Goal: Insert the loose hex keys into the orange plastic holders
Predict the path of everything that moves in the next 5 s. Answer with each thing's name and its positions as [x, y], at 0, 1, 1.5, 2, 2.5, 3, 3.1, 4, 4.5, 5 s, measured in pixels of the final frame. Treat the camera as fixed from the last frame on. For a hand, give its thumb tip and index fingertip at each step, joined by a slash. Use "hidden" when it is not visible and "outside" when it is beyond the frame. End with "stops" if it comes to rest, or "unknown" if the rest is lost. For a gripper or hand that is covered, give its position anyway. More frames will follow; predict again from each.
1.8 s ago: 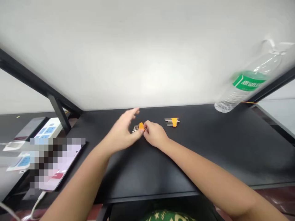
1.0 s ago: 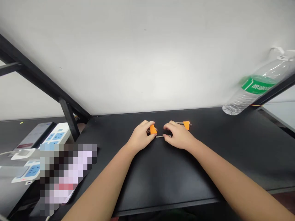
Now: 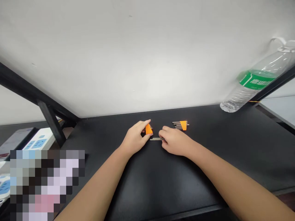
large silver hex key: [158, 138] [155, 144] stops
medium silver hex key: hidden [154, 124] [157, 126] [154, 140] [158, 141] stops
thin silver hex key: hidden hidden hidden hidden hidden hidden hidden [156, 128] [157, 128] [155, 141]
left hand: [151, 133]/[152, 121] [150, 131]/[151, 120] [148, 130]/[148, 121] [150, 132]/[150, 119] [150, 132]/[150, 120] [151, 133]/[150, 121] [151, 133]/[150, 120] [156, 138]/[156, 126] [152, 136]/[154, 126] [150, 132]/[148, 121]
right hand: [165, 141]/[164, 142] [161, 142]/[159, 143] [164, 127]/[160, 127] [160, 146]/[158, 142] [164, 138]/[166, 143] [161, 146]/[163, 146] [161, 146]/[162, 147] [159, 131]/[156, 132] [164, 131]/[159, 131] [160, 144]/[162, 146]

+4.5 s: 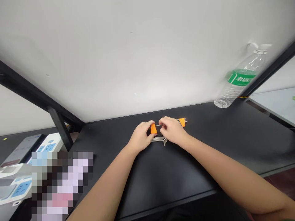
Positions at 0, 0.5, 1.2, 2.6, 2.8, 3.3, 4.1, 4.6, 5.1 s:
orange plastic hex key holder: [153, 129] [150, 126] [154, 130] [157, 131] [152, 130] [149, 127] [147, 126] stops
largest silver hex key: [159, 141] [159, 141] [159, 141] [159, 141] [159, 141] [159, 141] [159, 141] [154, 144] [159, 126]
thin silver hex key: [158, 125] [157, 137] hidden hidden hidden hidden [161, 134] hidden hidden
thinnest silver hex key: hidden hidden [157, 125] [159, 126] [158, 125] [161, 133] [162, 133] hidden hidden
left hand: [154, 133]/[156, 124] [152, 129]/[150, 119] [154, 133]/[157, 124] [156, 135]/[158, 126] [152, 133]/[154, 123] [151, 131]/[150, 122] [149, 130]/[148, 121] [148, 129]/[145, 121] [149, 128]/[145, 119]
right hand: [165, 127]/[161, 127] [163, 140]/[164, 141] [160, 129]/[157, 127] [160, 128]/[158, 128] [166, 128]/[162, 127] [167, 134]/[164, 136] [184, 119]/[179, 113] [161, 143]/[161, 143] [167, 125]/[165, 128]

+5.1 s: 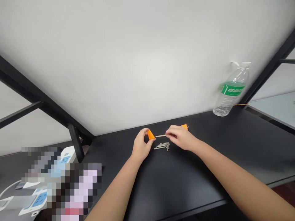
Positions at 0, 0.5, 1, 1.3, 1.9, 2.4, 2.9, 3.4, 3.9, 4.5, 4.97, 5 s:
orange plastic hex key holder: [151, 135] [155, 137] [154, 136] [152, 136] [155, 138] [158, 139] [150, 134] [152, 135] [155, 137] [157, 139] [162, 142] [162, 141]
largest silver hex key: [161, 136] [161, 140] [157, 143] [156, 142] hidden hidden [154, 140] [156, 141] [159, 144] [161, 146] [167, 148] [167, 147]
large silver hex key: [161, 147] [161, 147] [160, 150] [162, 142] [161, 140] [161, 143] hidden hidden hidden hidden hidden hidden
medium silver hex key: [162, 145] [162, 145] [162, 145] [162, 145] [162, 145] [160, 147] [159, 148] [163, 135] [162, 139] [163, 139] [166, 143] [166, 142]
left hand: [153, 138]/[149, 130] [157, 142]/[155, 133] [154, 141]/[155, 131] [152, 140]/[153, 131] [155, 141]/[156, 133] [159, 143]/[159, 134] [151, 139]/[151, 129] [152, 140]/[154, 130] [155, 141]/[156, 132] [157, 143]/[159, 134] [161, 144]/[163, 136] [162, 145]/[164, 136]
right hand: [168, 135]/[167, 138] [162, 140]/[163, 141] [167, 148]/[167, 149] [170, 142]/[169, 145] [161, 140]/[164, 140] [158, 139]/[164, 140] [167, 148]/[166, 149] [170, 139]/[168, 141] [166, 144]/[160, 142] [167, 142]/[160, 139] [163, 139]/[164, 141] [162, 139]/[165, 141]

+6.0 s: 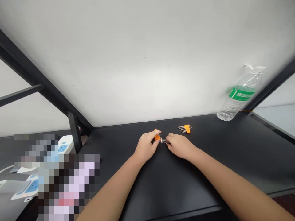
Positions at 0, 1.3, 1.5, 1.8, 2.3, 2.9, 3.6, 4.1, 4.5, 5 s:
orange plastic hex key holder: [157, 137] [161, 138] [163, 141] [161, 138] [159, 137] [157, 134] [158, 137] [158, 136] [159, 138] [158, 135]
largest silver hex key: [161, 141] [165, 145] [169, 147] [166, 144] [164, 143] [160, 143] [162, 145] [162, 144] [164, 146] [166, 147]
medium silver hex key: [165, 142] [167, 137] [168, 138] [165, 136] hidden hidden hidden hidden hidden hidden
left hand: [157, 139]/[161, 132] [161, 141]/[164, 133] [163, 143]/[167, 135] [161, 140]/[163, 131] [159, 141]/[162, 130] [157, 140]/[160, 128] [158, 141]/[161, 131] [157, 141]/[160, 131] [158, 142]/[162, 132] [163, 143]/[165, 136]
right hand: [171, 143]/[170, 146] [168, 136]/[170, 139] [166, 136]/[170, 137] [165, 137]/[167, 136] [165, 136]/[166, 139] [171, 144]/[169, 144] [170, 141]/[167, 140] [170, 141]/[167, 140] [166, 136]/[168, 137] [161, 137]/[163, 138]

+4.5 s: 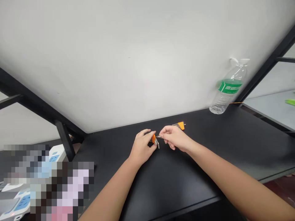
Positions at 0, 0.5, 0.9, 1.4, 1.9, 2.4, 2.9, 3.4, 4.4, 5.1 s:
orange plastic hex key holder: [153, 139] [152, 136] [150, 134] [150, 133] [150, 133] [151, 134] [153, 137] [158, 143] stops
left hand: [153, 143]/[156, 132] [157, 143]/[158, 136] [153, 139]/[153, 130] [153, 139]/[152, 126] [154, 138]/[150, 124] [152, 139]/[153, 129] [153, 142]/[156, 131] [158, 147]/[162, 140] [158, 146]/[160, 138] [160, 146]/[162, 140]
right hand: [159, 136]/[161, 136] [154, 137]/[156, 138] [157, 143]/[159, 146] [164, 139]/[164, 141] [166, 139]/[166, 140] [165, 137]/[164, 139] [164, 137]/[163, 140] [156, 136]/[160, 138] [153, 136]/[161, 138] [157, 140]/[157, 140]

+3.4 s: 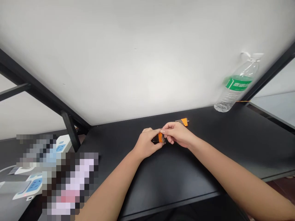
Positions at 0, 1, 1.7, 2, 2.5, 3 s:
orange plastic hex key holder: [160, 138] [158, 137] [159, 137] [160, 137] [156, 131] [157, 134]
thinnest silver hex key: hidden hidden hidden hidden [164, 139] [161, 131]
left hand: [161, 142]/[164, 135] [161, 140]/[163, 133] [162, 141]/[165, 135] [162, 141]/[165, 134] [157, 138]/[159, 128] [158, 140]/[160, 129]
right hand: [160, 130]/[163, 133] [156, 130]/[164, 133] [160, 134]/[160, 134] [160, 134]/[162, 134] [170, 140]/[169, 141] [165, 137]/[166, 137]

